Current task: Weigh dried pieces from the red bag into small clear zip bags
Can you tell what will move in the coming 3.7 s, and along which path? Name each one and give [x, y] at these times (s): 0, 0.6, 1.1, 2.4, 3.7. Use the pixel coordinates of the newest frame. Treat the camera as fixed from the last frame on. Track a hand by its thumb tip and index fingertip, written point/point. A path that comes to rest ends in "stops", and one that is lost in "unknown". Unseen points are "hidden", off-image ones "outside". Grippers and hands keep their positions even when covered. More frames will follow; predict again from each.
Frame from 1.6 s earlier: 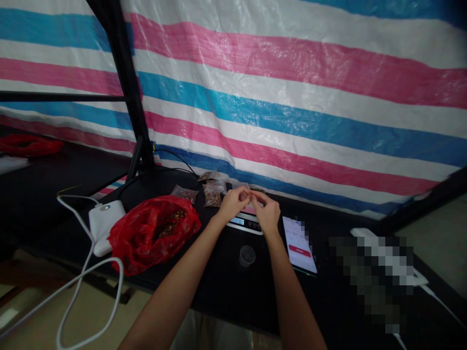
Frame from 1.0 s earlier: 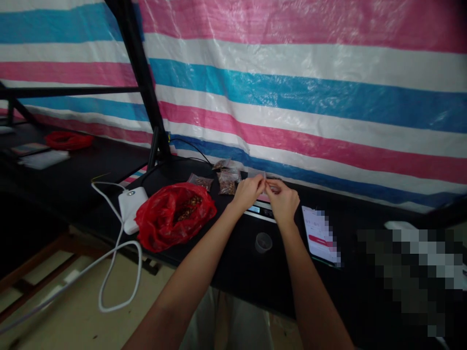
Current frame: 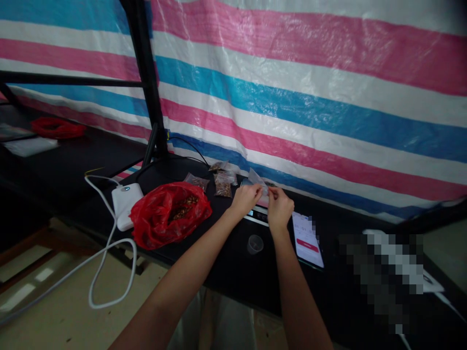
left hand: [262, 190]/[262, 190] [262, 192]/[257, 193] [259, 193]/[258, 191] [266, 199]/[267, 179] [263, 197]/[261, 182]

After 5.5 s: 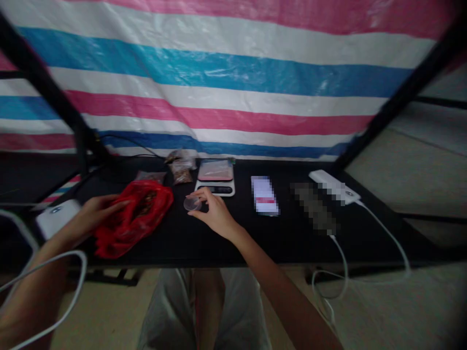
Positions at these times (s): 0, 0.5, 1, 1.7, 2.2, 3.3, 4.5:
small clear plastic cup: [193, 203] [158, 192] [154, 197] [158, 194] [164, 193] [233, 162] [221, 147]
red plastic bag of dried pieces: [134, 215] [131, 209] [135, 208] [136, 202] [135, 199] [111, 212] [111, 212]
left hand: [139, 196]/[138, 198] [115, 198]/[121, 197] [117, 196]/[113, 195] [113, 198]/[117, 190] [118, 191]/[114, 184] [207, 180]/[207, 164] [221, 160]/[222, 153]
right hand: [188, 213]/[188, 195] [153, 200]/[156, 187] [156, 198]/[148, 195] [157, 196]/[150, 192] [157, 201]/[148, 193] [225, 166]/[229, 157] [217, 149]/[216, 151]

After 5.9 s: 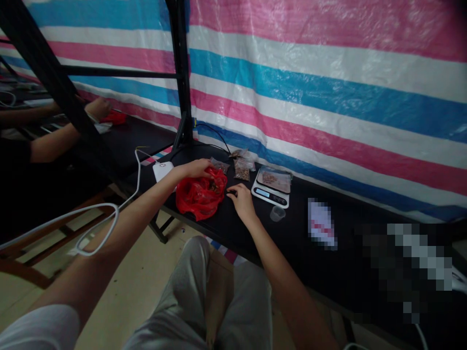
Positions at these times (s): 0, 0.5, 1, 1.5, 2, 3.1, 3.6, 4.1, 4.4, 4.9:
small clear zip bag: [274, 180] [274, 180] [276, 177] [280, 174] [279, 177] [272, 161] [275, 170] [277, 173] [275, 177] [275, 177]
left hand: [214, 178]/[216, 172] [222, 177]/[224, 164] [273, 182]/[275, 167] [294, 176]/[293, 169] [293, 177]/[292, 171] [278, 155]/[276, 147] [283, 174]/[284, 162] [287, 180]/[286, 160] [244, 171]/[242, 161] [215, 183]/[218, 176]
right hand: [229, 194]/[227, 190] [235, 192]/[232, 192] [296, 176]/[294, 176] [298, 170]/[295, 169] [296, 168]/[290, 166] [278, 180]/[279, 180] [290, 161]/[289, 161] [304, 189]/[306, 182] [282, 211]/[289, 202] [270, 215]/[272, 205]

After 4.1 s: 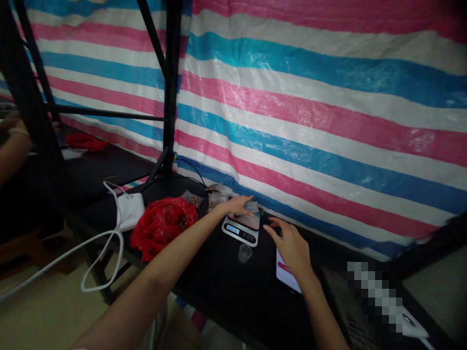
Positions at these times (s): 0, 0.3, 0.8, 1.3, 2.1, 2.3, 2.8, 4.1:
small clear plastic cup: [244, 253] [244, 253] [240, 254] [185, 233] [193, 231] [192, 227] stops
red plastic bag of dried pieces: [163, 225] [163, 225] [158, 233] [164, 231] [172, 234] [175, 231] [179, 226] [179, 224]
left hand: [255, 217]/[255, 198] [213, 207]/[215, 196] [184, 219]/[188, 211] [190, 199]/[195, 192] [183, 206]/[189, 199] [184, 207]/[190, 200] [190, 199]/[196, 196] [184, 196]/[186, 196]
right hand: [267, 226]/[269, 220] [249, 251]/[257, 240] [237, 256]/[241, 244] [181, 240]/[184, 225] [196, 234]/[194, 228] [195, 232]/[193, 225] [194, 232]/[196, 221] [188, 234]/[194, 221]

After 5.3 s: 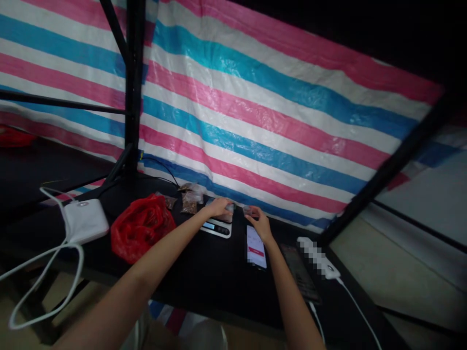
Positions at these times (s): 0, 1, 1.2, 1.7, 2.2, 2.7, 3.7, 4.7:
small clear zip bag: [225, 209] [227, 211] [229, 213] [226, 208] [214, 197] [211, 197] [212, 199] [208, 198]
small clear plastic cup: [250, 211] [237, 202] [237, 203] [233, 200] [229, 239] [232, 247] stops
left hand: [233, 214]/[234, 205] [234, 219]/[234, 198] [238, 221]/[234, 200] [237, 211]/[234, 197] [221, 192]/[217, 183] [219, 193]/[217, 184] [220, 199]/[220, 189] [217, 197]/[215, 187]
right hand: [247, 215]/[250, 207] [239, 205]/[234, 198] [239, 206]/[234, 200] [235, 201]/[231, 198] [227, 244]/[231, 228] [207, 257]/[204, 256] [211, 227]/[209, 229] [213, 217]/[213, 209]

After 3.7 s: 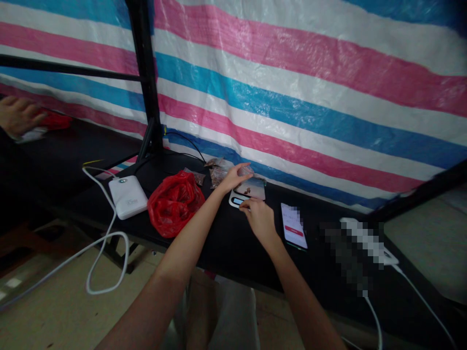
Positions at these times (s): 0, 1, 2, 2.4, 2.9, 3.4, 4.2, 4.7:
small clear zip bag: [243, 174] [238, 173] [243, 176] [244, 175] [242, 173] [247, 179] [246, 177] [253, 181]
left hand: [253, 175]/[251, 163] [249, 173]/[246, 162] [252, 179]/[252, 167] [255, 180]/[256, 169] [251, 176]/[250, 163] [255, 184]/[256, 171] [254, 183]/[255, 169] [258, 187]/[259, 173]
right hand: [245, 204]/[242, 206] [244, 193]/[243, 185] [258, 175]/[255, 175] [252, 171]/[247, 168] [247, 205]/[246, 201] [260, 178]/[261, 176] [248, 214]/[248, 214] [266, 180]/[264, 181]

